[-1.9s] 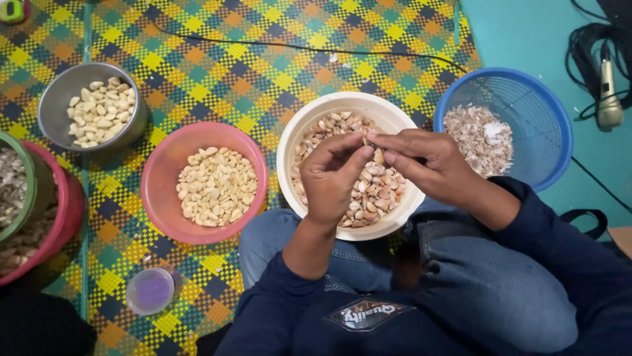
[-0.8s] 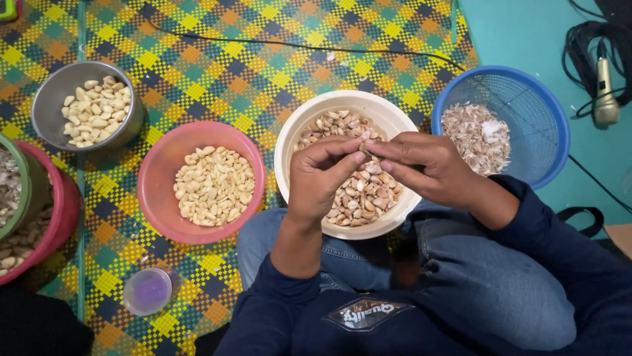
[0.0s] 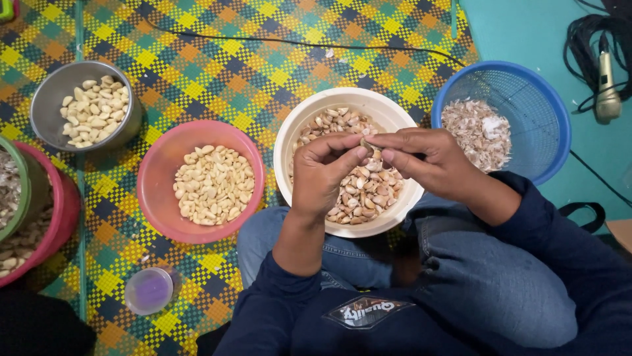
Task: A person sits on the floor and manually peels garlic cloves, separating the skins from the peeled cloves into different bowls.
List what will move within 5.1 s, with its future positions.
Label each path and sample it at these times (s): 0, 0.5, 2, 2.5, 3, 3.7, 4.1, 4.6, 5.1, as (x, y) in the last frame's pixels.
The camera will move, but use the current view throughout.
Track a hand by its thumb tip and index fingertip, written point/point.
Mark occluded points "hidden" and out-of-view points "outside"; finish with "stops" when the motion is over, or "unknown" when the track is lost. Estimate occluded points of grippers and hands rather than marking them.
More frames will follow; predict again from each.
garlic clove: (365, 144) (367, 142) (351, 134) (351, 133) (350, 132) (356, 135) (361, 135) (364, 138) (367, 139)
small paring knife: (387, 149) (392, 147) (469, 105) (513, 122) (510, 119) (481, 93) (401, 133) (388, 147) (391, 146)
left hand: (366, 152)/(359, 139) (364, 150)/(360, 135) (343, 142)/(343, 129) (346, 147)/(347, 125) (340, 136)/(351, 125) (345, 139)/(352, 123) (349, 140)/(354, 128) (357, 143)/(357, 133) (369, 148)/(362, 133)
right hand: (387, 151)/(369, 136) (397, 146)/(381, 128) (467, 98)/(462, 117) (501, 123)/(504, 133) (501, 120)/(511, 128) (473, 94)/(479, 84) (404, 141)/(389, 120) (389, 152)/(373, 134) (394, 149)/(378, 132)

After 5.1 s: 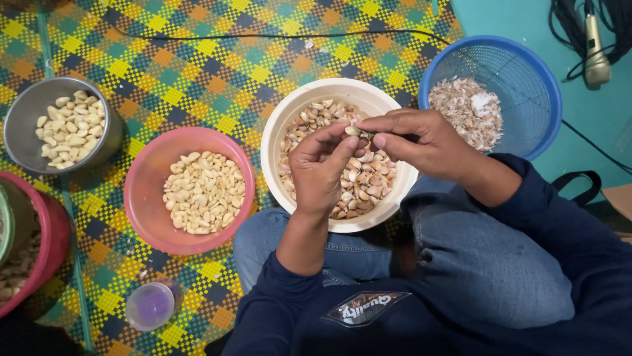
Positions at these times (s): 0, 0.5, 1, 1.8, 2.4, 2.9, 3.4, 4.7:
garlic clove: (352, 131) (347, 128) (350, 132) (355, 135) (358, 137) (360, 136) (360, 138) (358, 151)
small paring knife: (375, 136) (370, 137) (372, 141) (380, 135) (374, 142) (377, 145) (378, 143) (382, 161)
left hand: (354, 140)/(345, 125) (350, 136)/(344, 120) (349, 140)/(344, 133) (355, 140)/(352, 132) (356, 139)/(354, 126) (362, 141)/(355, 128) (363, 143)/(354, 127) (361, 161)/(348, 150)
right hand: (379, 140)/(361, 124) (373, 142)/(357, 124) (375, 146)/(357, 127) (385, 139)/(367, 122) (379, 150)/(365, 132) (382, 150)/(366, 135) (383, 148)/(366, 135) (388, 168)/(366, 151)

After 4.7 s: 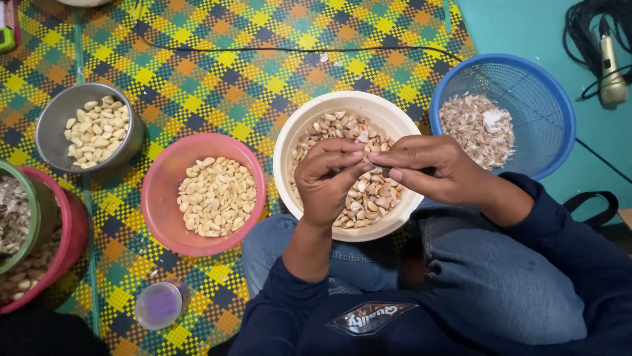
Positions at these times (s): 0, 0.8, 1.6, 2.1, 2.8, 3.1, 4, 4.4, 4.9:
right hand: (395, 175)/(374, 158) (389, 169)/(369, 153) (388, 165)/(370, 152) (396, 170)/(376, 160) (395, 164)/(378, 147) (392, 167)/(377, 144) (392, 171)/(372, 153) stops

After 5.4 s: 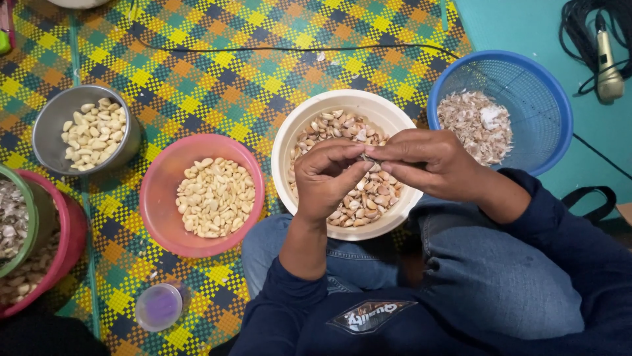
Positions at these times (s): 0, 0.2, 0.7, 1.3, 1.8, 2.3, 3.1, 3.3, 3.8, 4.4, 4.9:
small paring knife: (384, 163) (385, 158) (389, 149) (386, 159) (383, 157) (386, 150) (382, 161) stops
right hand: (386, 168)/(370, 152) (386, 163)/(371, 150) (393, 156)/(380, 139) (390, 166)/(374, 145) (385, 163)/(371, 148) (389, 155)/(376, 141) (383, 168)/(368, 149) (383, 171)/(366, 152) (383, 169)/(367, 153) stops

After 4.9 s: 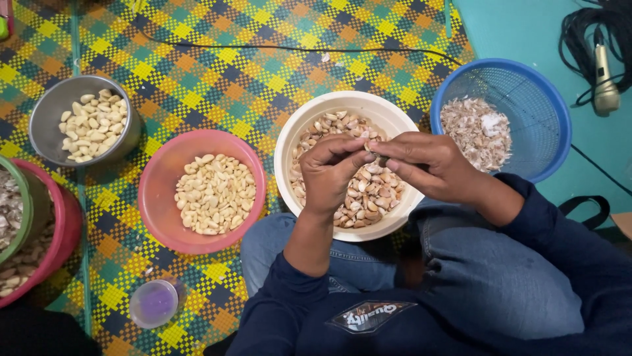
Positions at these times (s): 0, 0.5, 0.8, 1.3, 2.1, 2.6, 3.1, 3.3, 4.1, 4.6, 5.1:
small paring knife: (388, 158) (388, 159) (390, 162) (390, 157) (392, 153) (392, 154) (392, 154) (392, 152) (393, 153) (392, 148) (393, 146)
left hand: (372, 158)/(360, 145) (374, 159)/(361, 147) (375, 163)/(362, 150) (378, 163)/(366, 147) (371, 154)/(362, 135) (374, 154)/(364, 136) (374, 155)/(365, 138) (375, 154)/(365, 137) (374, 154)/(367, 137) (374, 152)/(366, 135) (376, 148)/(368, 131)
right hand: (391, 164)/(374, 148) (393, 164)/(374, 148) (391, 167)/(375, 150) (390, 161)/(376, 147) (393, 161)/(378, 138) (392, 159)/(377, 140) (390, 157)/(377, 141) (391, 157)/(378, 141) (392, 158)/(379, 138) (391, 152)/(377, 136) (390, 147)/(376, 133)

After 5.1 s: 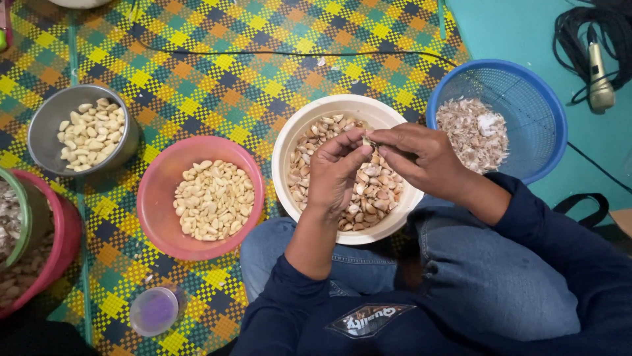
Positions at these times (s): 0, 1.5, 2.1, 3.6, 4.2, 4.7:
garlic clove: (367, 142) (358, 140) (224, 140) hidden hidden hidden
small paring knife: (387, 147) (446, 123) (498, 121) (486, 138) (489, 145) (502, 142)
left hand: (371, 150)/(363, 133) (356, 149)/(353, 131) (222, 146)/(219, 136) (195, 181)/(194, 179) (202, 172)/(188, 170) (366, 154)/(362, 142)
right hand: (385, 148)/(370, 135) (439, 103)/(428, 88) (488, 121)/(489, 135) (479, 136)/(490, 145) (480, 142)/(494, 147) (500, 144)/(497, 149)

